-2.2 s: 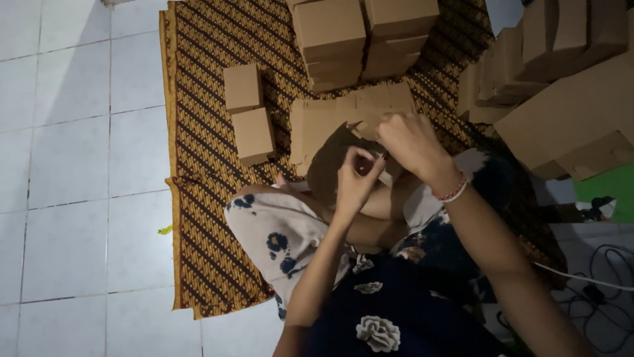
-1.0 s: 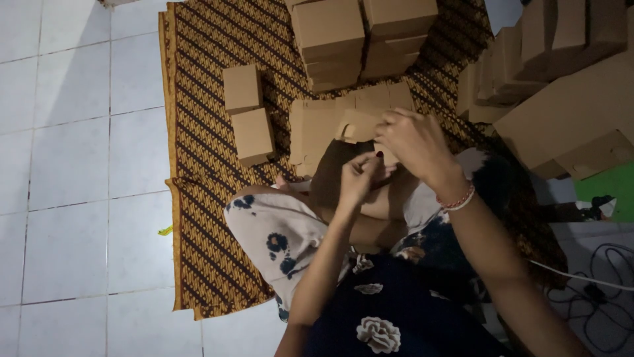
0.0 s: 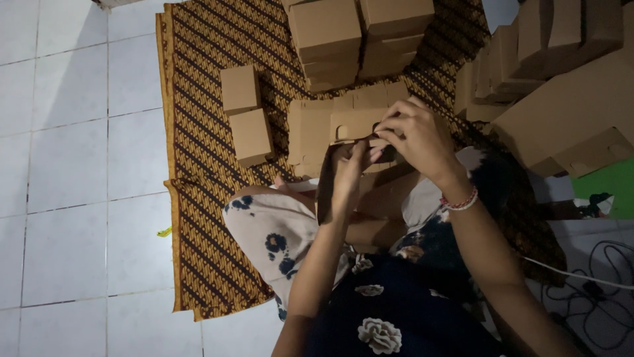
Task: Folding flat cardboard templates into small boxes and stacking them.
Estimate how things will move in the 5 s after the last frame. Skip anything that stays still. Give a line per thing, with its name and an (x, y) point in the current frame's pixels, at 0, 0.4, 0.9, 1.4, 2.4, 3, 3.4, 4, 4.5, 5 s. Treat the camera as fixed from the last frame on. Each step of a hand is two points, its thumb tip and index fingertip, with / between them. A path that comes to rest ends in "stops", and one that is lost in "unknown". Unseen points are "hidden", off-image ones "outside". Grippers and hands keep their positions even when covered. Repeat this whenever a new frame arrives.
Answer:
left hand: (366, 140)/(366, 145) (364, 137)/(363, 140) (359, 137)/(358, 138) (360, 134)/(361, 133) (341, 133)/(350, 140) (343, 137)/(351, 141) (369, 168)/(365, 138) (371, 129)/(365, 137) (366, 163)/(355, 131) (354, 132)/(343, 129)
right hand: (381, 131)/(383, 132) (378, 130)/(381, 129) (380, 134)/(383, 133) (382, 132)/(382, 129) (384, 146)/(385, 144) (379, 150)/(382, 147) (381, 150)/(367, 118) (389, 138)/(366, 118) (387, 139)/(368, 118) (385, 145)/(369, 118)

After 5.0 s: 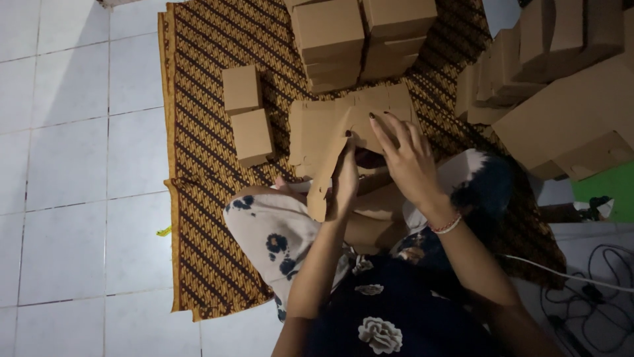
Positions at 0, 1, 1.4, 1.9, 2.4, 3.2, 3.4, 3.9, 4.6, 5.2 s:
brown cardboard box template with scalloped lid: (357, 156) (351, 161) (358, 155) (376, 133) (375, 143) (352, 140) (360, 141) (355, 141) (367, 142) (359, 148)
left hand: (355, 133)/(343, 130) (355, 157)/(365, 138) (368, 168)/(366, 156) (354, 159)/(351, 141) (318, 146)/(321, 137) (348, 154)/(348, 144) (357, 158)/(359, 147) (366, 158)/(364, 151) (360, 159)/(361, 163) (377, 157)/(382, 164)
right hand: (385, 146)/(370, 119) (394, 147)/(369, 113) (383, 141)/(404, 99) (418, 134)/(411, 127) (404, 154)/(412, 135) (397, 133)/(390, 124) (367, 136)/(368, 134) (366, 140)/(371, 138) (375, 136)/(379, 134) (381, 136)/(384, 134)

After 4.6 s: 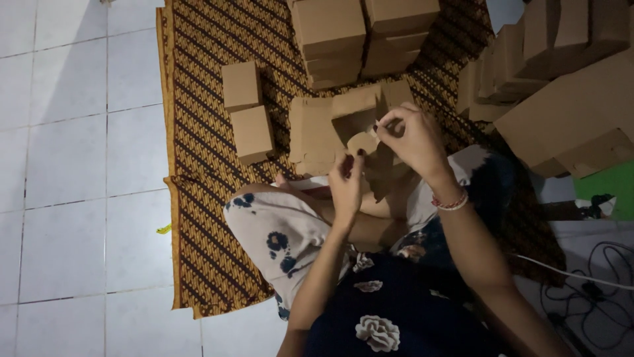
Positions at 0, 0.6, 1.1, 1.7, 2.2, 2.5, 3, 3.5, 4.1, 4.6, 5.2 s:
brown cardboard box template with scalloped lid: (369, 137) (361, 142) (363, 146) (359, 146) (359, 145) (359, 145) (359, 144) stops
left hand: (361, 154)/(362, 158) (379, 152)/(384, 158) (376, 146)/(379, 140) (372, 143)/(376, 137) (374, 141)/(378, 137) (375, 142)/(378, 138) (373, 139)/(377, 137) (370, 141)/(376, 137) (371, 143)/(377, 140) (359, 133)/(367, 133) (341, 139)/(340, 135)
right hand: (376, 131)/(381, 128) (383, 131)/(386, 128) (383, 133)/(387, 130) (383, 133)/(387, 132) (383, 130)/(390, 134) (384, 130)/(392, 133) (383, 130)/(391, 134) (382, 133)/(389, 135) (392, 142)/(395, 129) (371, 146)/(374, 137) (419, 141)/(411, 117)

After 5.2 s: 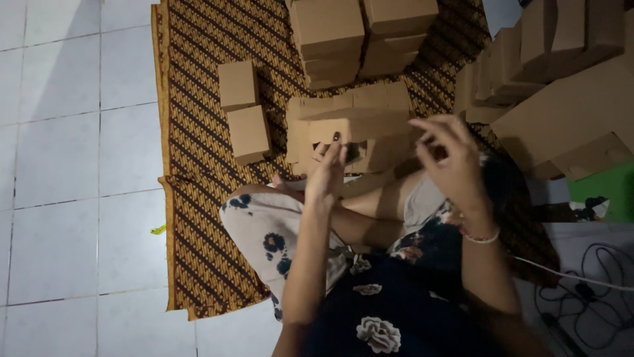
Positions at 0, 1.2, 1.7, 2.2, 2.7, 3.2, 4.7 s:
brown cardboard box template with scalloped lid: (359, 141) (356, 150) (359, 158) (371, 155) (373, 155) (366, 152) (362, 152)
left hand: (338, 141)/(338, 136) (294, 143)/(296, 140) (285, 142)/(308, 140) (375, 148)/(373, 154) (373, 149)/(374, 139) (375, 154)/(375, 136) (373, 149)/(366, 133)
right hand: (418, 143)/(410, 119) (410, 123)/(407, 121) (410, 128)/(408, 129) (404, 129)/(402, 130) (404, 127)/(401, 126) (398, 130)/(395, 130) (389, 136)/(387, 137)

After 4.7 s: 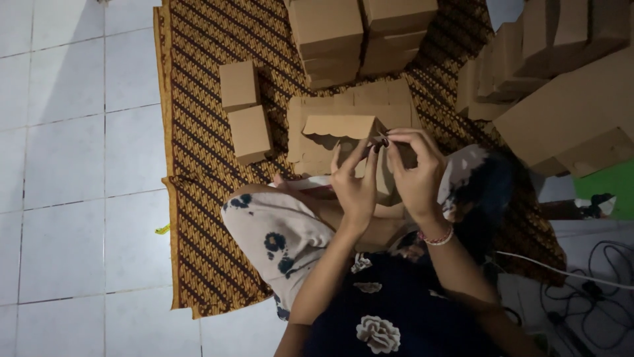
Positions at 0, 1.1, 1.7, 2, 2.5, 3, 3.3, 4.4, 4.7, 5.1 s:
brown cardboard box template with scalloped lid: (362, 153) (363, 142) (387, 154) (386, 145) (386, 142) (386, 143) (377, 147) (350, 161) stops
left hand: (373, 150)/(366, 134) (388, 145)/(385, 124) (356, 149)/(360, 131) (301, 150)/(291, 130) (309, 184)/(327, 156) (324, 182)/(338, 166) (307, 158)/(326, 150) (294, 152)/(319, 145) (292, 154)/(317, 143) (289, 149)/(315, 146)
right hand: (388, 137)/(386, 138) (392, 137)/(402, 100) (436, 126)/(434, 89) (451, 114)/(455, 79) (446, 95)/(454, 67) (446, 106)/(442, 84) (445, 121)/(448, 87) (410, 151)/(389, 141) (417, 160)/(389, 145) (403, 158)/(385, 139)

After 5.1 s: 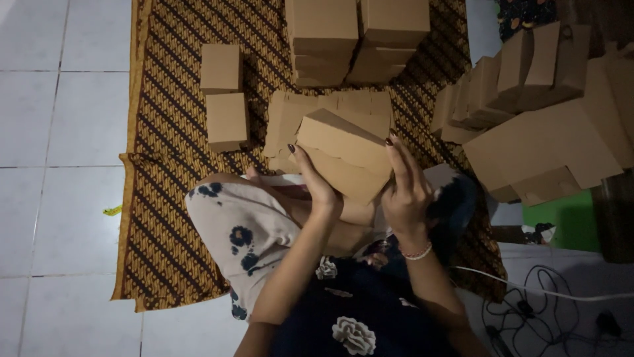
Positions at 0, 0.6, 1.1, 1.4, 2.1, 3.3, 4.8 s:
brown cardboard box template with scalloped lid: (344, 155) (347, 159) (348, 158) (348, 161) (346, 160) (334, 147) (379, 107)
left hand: (286, 135)/(306, 138) (295, 154)/(312, 141) (299, 160)/(312, 143) (298, 157)/(313, 141) (292, 144)/(315, 139) (284, 158)/(299, 141) (343, 212)/(334, 196)
right hand: (399, 161)/(387, 140) (384, 165)/(392, 137) (396, 160)/(392, 135) (397, 161)/(387, 141) (393, 160)/(378, 148) (365, 190)/(371, 150) (413, 131)/(425, 113)

